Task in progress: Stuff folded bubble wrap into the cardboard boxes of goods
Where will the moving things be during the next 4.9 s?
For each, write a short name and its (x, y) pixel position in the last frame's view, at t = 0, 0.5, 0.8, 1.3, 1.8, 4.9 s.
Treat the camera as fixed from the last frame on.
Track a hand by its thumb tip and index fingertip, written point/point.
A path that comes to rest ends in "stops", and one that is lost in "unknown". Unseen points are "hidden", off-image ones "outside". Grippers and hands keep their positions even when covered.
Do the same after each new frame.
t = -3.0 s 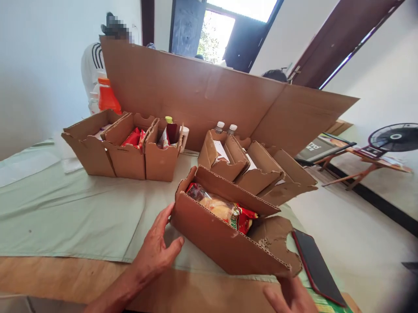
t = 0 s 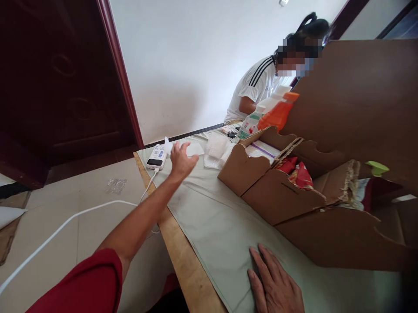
bubble wrap strip: (190, 149) (183, 149) (185, 148) (249, 252) (245, 290) outside
left hand: (194, 157)/(189, 145) (174, 144)/(170, 140) (179, 139)/(175, 135) (266, 282)/(290, 284) (220, 268)/(232, 264) outside
right hand: (253, 271)/(248, 248) (254, 271)/(248, 249) (253, 271)/(249, 249) (260, 289)/(265, 249) outside/(283, 311) outside

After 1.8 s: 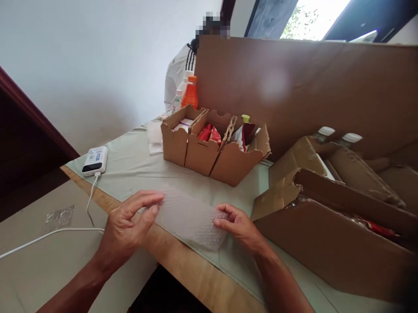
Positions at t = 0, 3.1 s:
bubble wrap strip: (189, 217) (220, 238)
left hand: (157, 208)/(165, 201) (206, 247)/(217, 233)
right hand: (213, 220)/(213, 215) (234, 258)/(228, 246)

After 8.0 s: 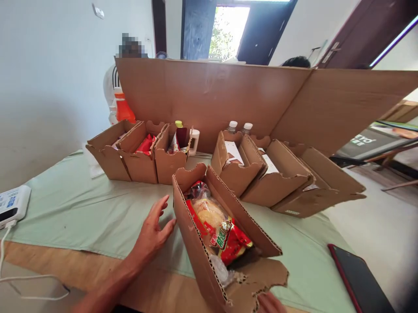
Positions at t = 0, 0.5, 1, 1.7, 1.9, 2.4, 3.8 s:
cardboard box with rice cracker packet: hidden (219, 231) (218, 202) (208, 160) stops
cardboard box with dark red and white pouch: (172, 154) (172, 154) (172, 154) (172, 154) (172, 154) (172, 154) (166, 207)
left hand: (174, 222)/(170, 199) (186, 282)/(185, 232) (189, 253)/(190, 216) (187, 194)/(187, 183) (188, 196)/(186, 182) (190, 221)/(194, 197) (133, 253)/(132, 237)

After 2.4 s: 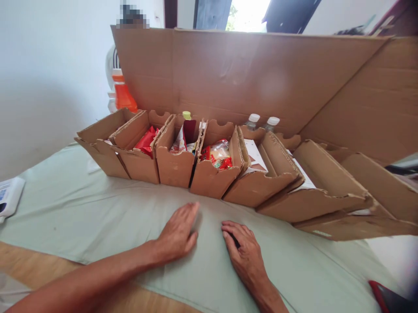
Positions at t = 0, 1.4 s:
cardboard box with dark red and white pouch: (178, 153) (164, 223)
left hand: (193, 233)/(200, 206) (121, 276)/(124, 251)
right hand: (226, 230)/(221, 228) (229, 252)/(219, 241)

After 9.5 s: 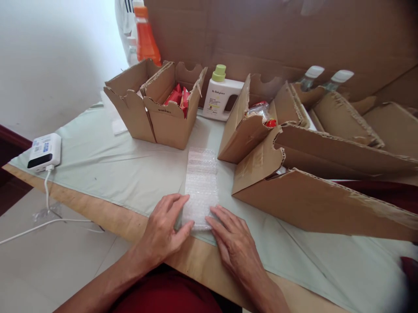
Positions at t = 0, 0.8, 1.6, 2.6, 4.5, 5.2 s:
cardboard box with dark red and white pouch: (327, 184) (327, 184) (327, 184) (327, 184) (351, 197) (358, 198)
bubble wrap strip: (201, 190) (201, 196) (195, 211) (204, 211) hidden (365, 205)
left hand: (186, 219)/(191, 199) (188, 229)/(195, 216) (183, 228)/(190, 214) (179, 217)/(182, 201) (283, 202)/(310, 211) (276, 204)/(302, 213)
right hand: (219, 226)/(205, 219) (215, 232)/(205, 223) (212, 233)/(206, 220) (213, 219)/(208, 208) unknown

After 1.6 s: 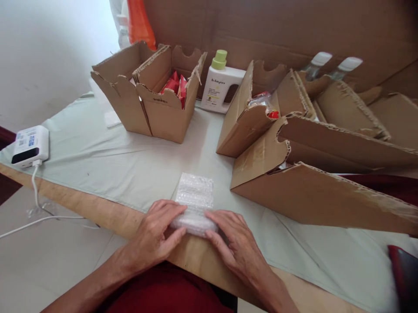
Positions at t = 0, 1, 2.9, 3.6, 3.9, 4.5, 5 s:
cardboard box with dark red and white pouch: (323, 176) (323, 176) (357, 192) (365, 195) (366, 194) (379, 192) (385, 196)
bubble wrap strip: (194, 207) (204, 206) hidden (368, 201) (339, 200) (305, 189) (309, 188)
left hand: (182, 224)/(189, 209) (177, 213)/(180, 197) (288, 199)/(316, 208) (279, 201)/(307, 210) stops
right hand: (212, 228)/(205, 216) (212, 215)/(207, 204) unknown

